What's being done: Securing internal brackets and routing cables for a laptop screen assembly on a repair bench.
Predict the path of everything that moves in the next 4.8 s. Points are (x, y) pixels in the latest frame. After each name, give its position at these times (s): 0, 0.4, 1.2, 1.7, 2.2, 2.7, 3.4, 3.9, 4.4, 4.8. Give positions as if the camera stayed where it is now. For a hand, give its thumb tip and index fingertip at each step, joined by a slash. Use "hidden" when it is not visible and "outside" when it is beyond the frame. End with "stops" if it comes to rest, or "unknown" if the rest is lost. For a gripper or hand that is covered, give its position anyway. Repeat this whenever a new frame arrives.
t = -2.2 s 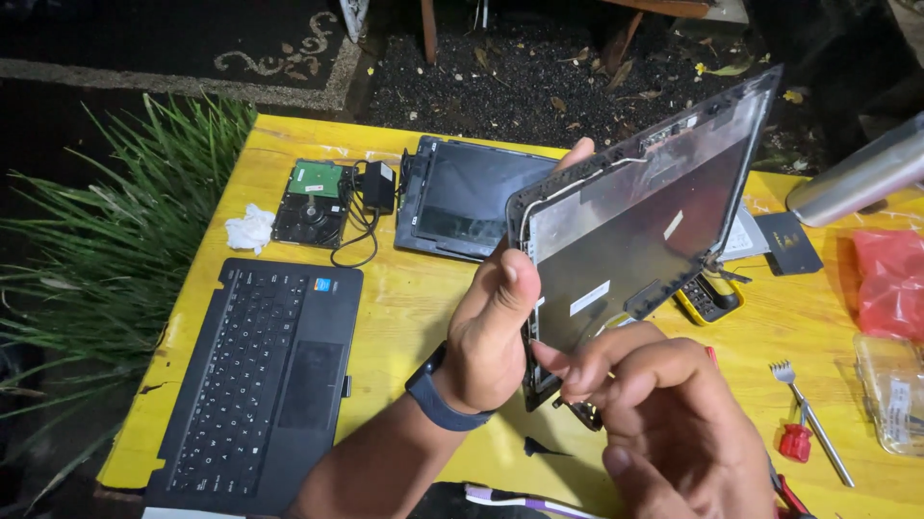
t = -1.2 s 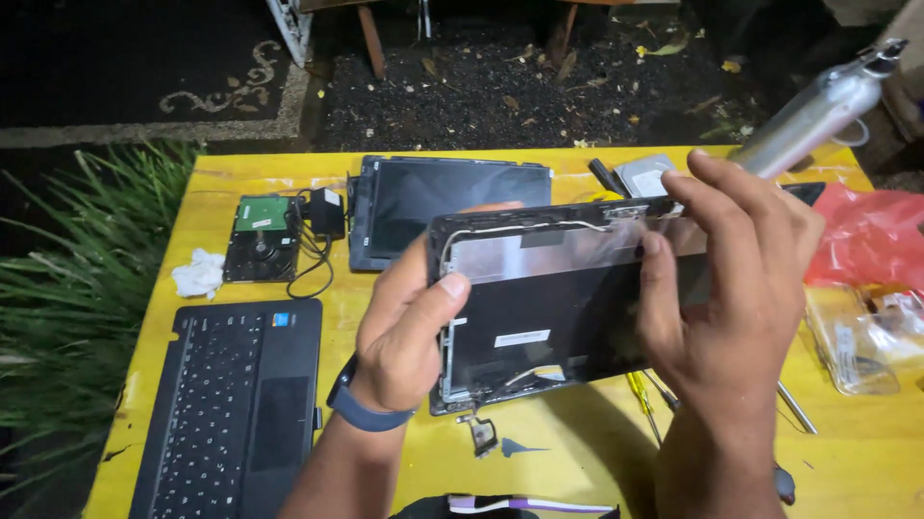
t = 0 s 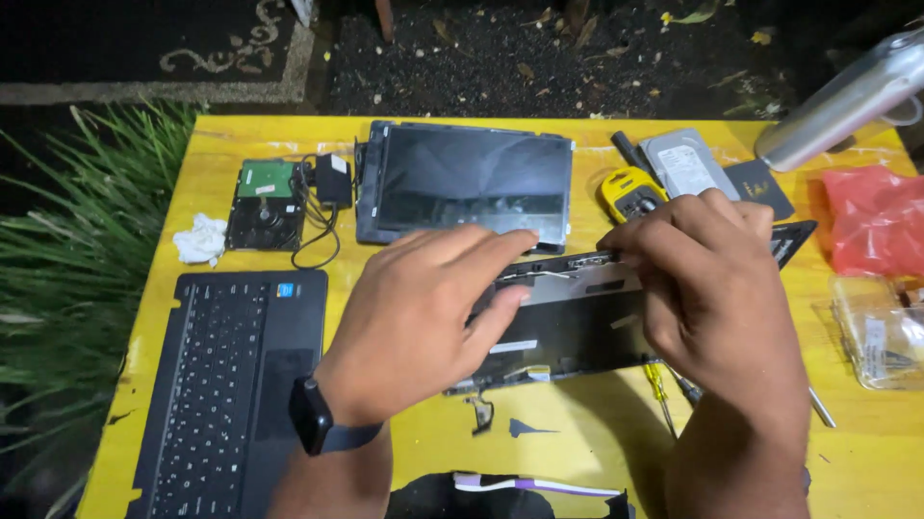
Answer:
black laptop lid cover with foil strip and cable: (592, 313) (568, 323) (624, 272) (621, 273) (603, 285) (578, 312) (590, 318) (601, 325) (609, 314) (605, 308)
left hand: (520, 290)/(528, 243) (505, 286)/(521, 261) (521, 265)/(522, 250) (521, 268)/(530, 252) (492, 280)/(523, 245) (495, 292)/(529, 257) (478, 297)/(528, 247) (478, 278)/(515, 246) (441, 283)/(484, 251) (430, 280)/(471, 250)
right hand: (664, 273)/(611, 251) (616, 251)/(624, 241) (576, 258)/(585, 260) (584, 267)/(599, 272) (563, 272)/(589, 268) (556, 271)/(563, 262) (553, 278)/(562, 267) (639, 247)/(603, 238) (662, 267)/(610, 247) (656, 272)/(611, 236)

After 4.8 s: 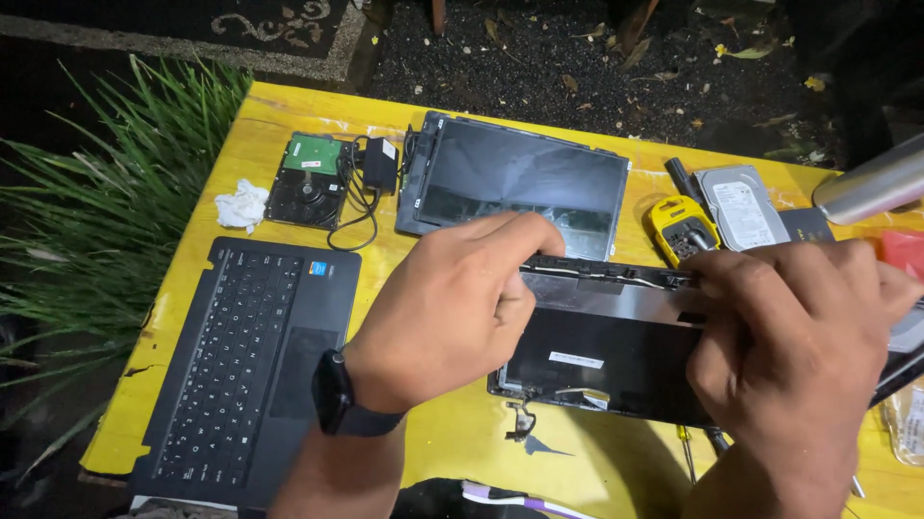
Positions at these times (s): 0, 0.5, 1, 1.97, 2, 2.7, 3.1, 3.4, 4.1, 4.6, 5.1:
black laptop lid cover with foil strip and cable: (679, 342) (682, 341) (688, 340) (675, 308) (675, 307) (688, 268) (676, 244) (689, 239) (694, 245) (705, 256) (703, 289)
left hand: (497, 284)/(547, 259) (516, 288)/(559, 254) (517, 268)/(545, 247) (541, 302)/(595, 252) (544, 301)/(596, 251) (574, 318)/(625, 251) (549, 330)/(627, 246) (573, 323)/(639, 252) (555, 328)/(633, 258) (586, 324)/(629, 257) (565, 283)/(604, 242)
right hand: (730, 311)/(688, 266) (737, 301)/(700, 262) (763, 305)/(719, 266) (776, 295)/(788, 270) (789, 319)/(803, 292) (682, 471)/(666, 468) (674, 474)/(642, 456) (692, 474)/(664, 444) (662, 451)/(630, 440) (619, 435)/(585, 437) (625, 444)/(568, 421)

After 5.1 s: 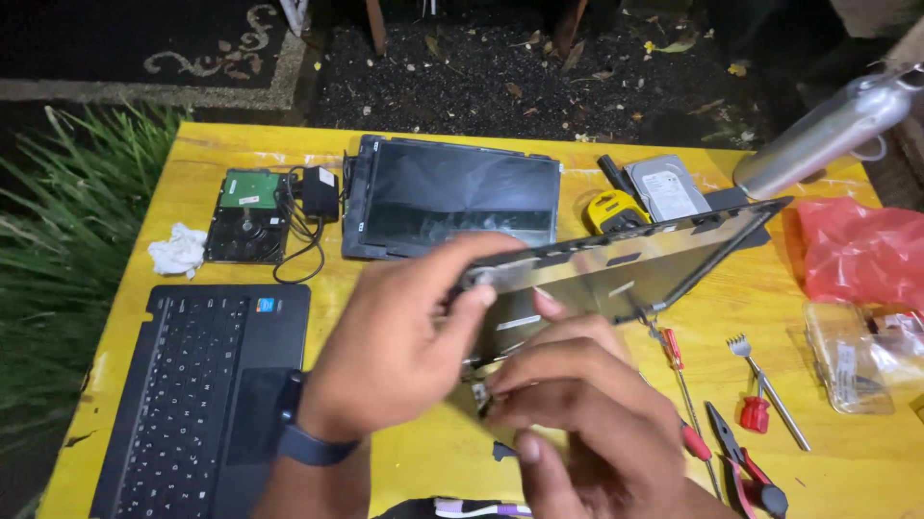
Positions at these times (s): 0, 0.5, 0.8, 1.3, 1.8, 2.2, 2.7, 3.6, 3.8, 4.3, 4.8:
black laptop lid cover with foil strip and cable: (606, 281) (620, 298) (596, 309) (570, 313) (553, 317) (552, 314) stops
left hand: (483, 292)/(516, 248) (460, 279)/(481, 242) (451, 276)/(469, 239) (487, 271)/(507, 248) (489, 253)/(508, 267) (495, 250)/(508, 269) (497, 259)/(503, 272) (502, 259)/(505, 276) (505, 256)/(507, 273) stops
right hand: (525, 440)/(488, 425) (650, 250)/(671, 246) (692, 238)/(684, 205) (649, 242)/(645, 262) (623, 251)/(618, 267) (631, 249)/(625, 262) stops

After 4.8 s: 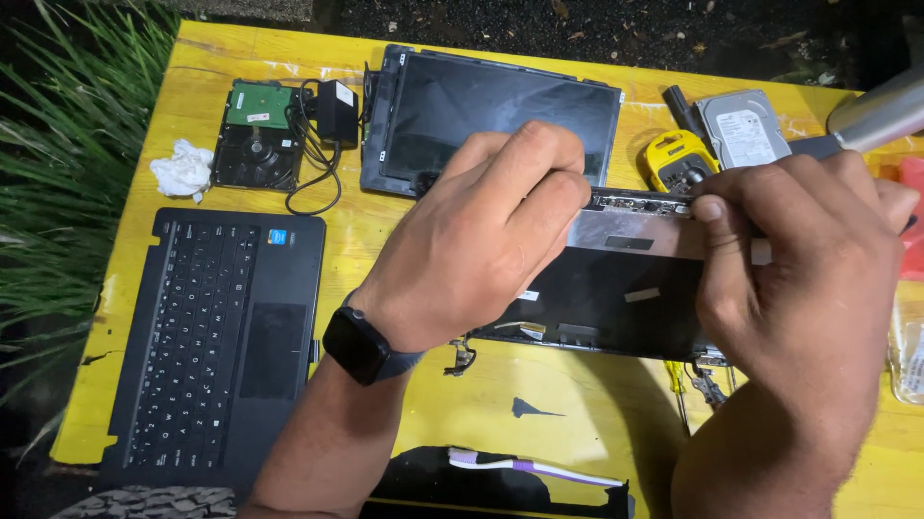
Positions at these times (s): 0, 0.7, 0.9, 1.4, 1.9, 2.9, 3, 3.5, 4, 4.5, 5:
black laptop lid cover with foil strip and cable: (608, 270) (608, 268) (607, 268) (609, 268) (611, 265) (588, 296) (591, 298) (580, 304) (585, 322) (584, 322) (612, 299)
left hand: (564, 197)/(561, 220) (566, 199)/(562, 219) (567, 195)/(562, 221) (571, 188)/(573, 206) (583, 189)/(577, 176) (514, 193)/(527, 203) (518, 195)/(531, 208) (527, 198)/(539, 215) (546, 218)/(561, 233) (544, 215)/(558, 236) (535, 220)/(564, 216)
right hand: (715, 203)/(705, 214) (715, 202)/(706, 216) (719, 199)/(707, 217) (717, 198)/(708, 211) (720, 199)/(713, 216) (648, 234)/(647, 229) (639, 257)/(620, 231) (610, 257)/(610, 239) (616, 261)/(626, 272) (622, 277)/(636, 262) (665, 258)/(653, 233)

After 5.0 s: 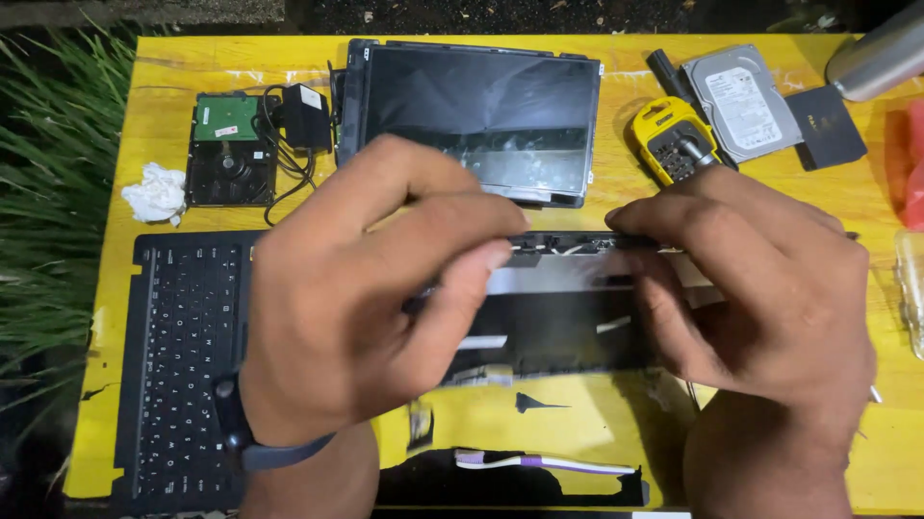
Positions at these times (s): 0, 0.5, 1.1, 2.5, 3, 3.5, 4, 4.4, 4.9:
black laptop lid cover with foil strip and cable: (585, 306) (593, 296) (588, 295) (587, 286) (595, 265) (602, 258) (611, 250) (611, 248) (614, 240)
left hand: (488, 231)/(519, 223) (538, 206)/(548, 241) (554, 211)/(557, 238) (533, 201)/(556, 229) (535, 169)/(579, 202) (567, 175)/(582, 211) (607, 202)/(608, 190) (600, 210)/(616, 189) (610, 212)/(625, 192)
right hand: (643, 253)/(629, 225) (640, 229)/(632, 210) (639, 222)/(624, 208) (641, 221)/(625, 202) (650, 205)/(641, 187) (660, 203)/(652, 186) (676, 195)/(663, 177) (672, 189)/(663, 177) (688, 186)/(678, 162)

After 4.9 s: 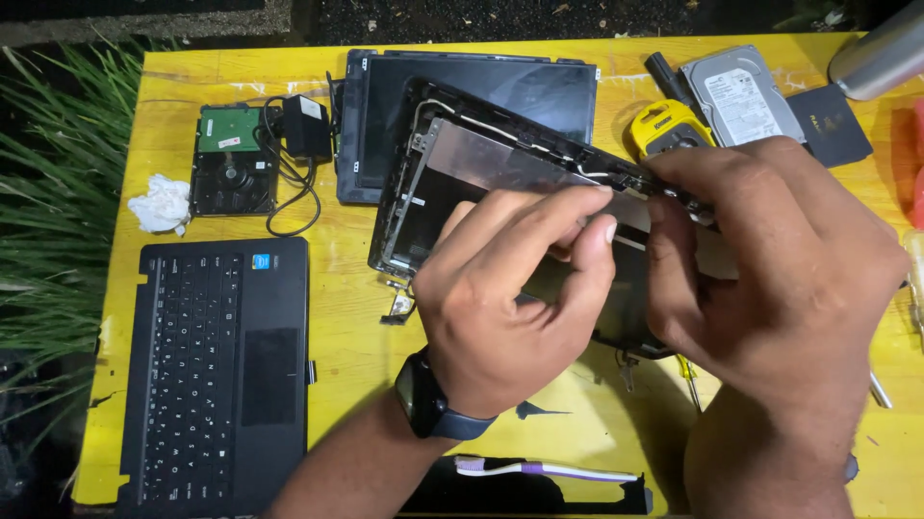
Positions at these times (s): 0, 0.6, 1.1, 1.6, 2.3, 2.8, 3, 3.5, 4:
black laptop lid cover with foil strip and cable: (601, 242) (597, 239) (590, 232) (588, 225) (582, 222) (585, 219) (581, 228) (549, 249) (546, 247)
left hand: (594, 214)/(607, 194) (585, 204)/(595, 183) (585, 209)/(599, 182) (594, 207)/(605, 170) (574, 194)/(588, 170) (573, 195)/(593, 165) (555, 177)/(572, 147) (549, 174)/(565, 182) (521, 169)/(565, 182)
right hand: (675, 187)/(664, 163) (668, 185)/(653, 170) (671, 185)/(654, 160) (673, 174)/(657, 153) (656, 174)/(639, 155) (662, 170)/(643, 150) (659, 179)/(641, 157) (642, 197)/(633, 181) (643, 193)/(633, 182)

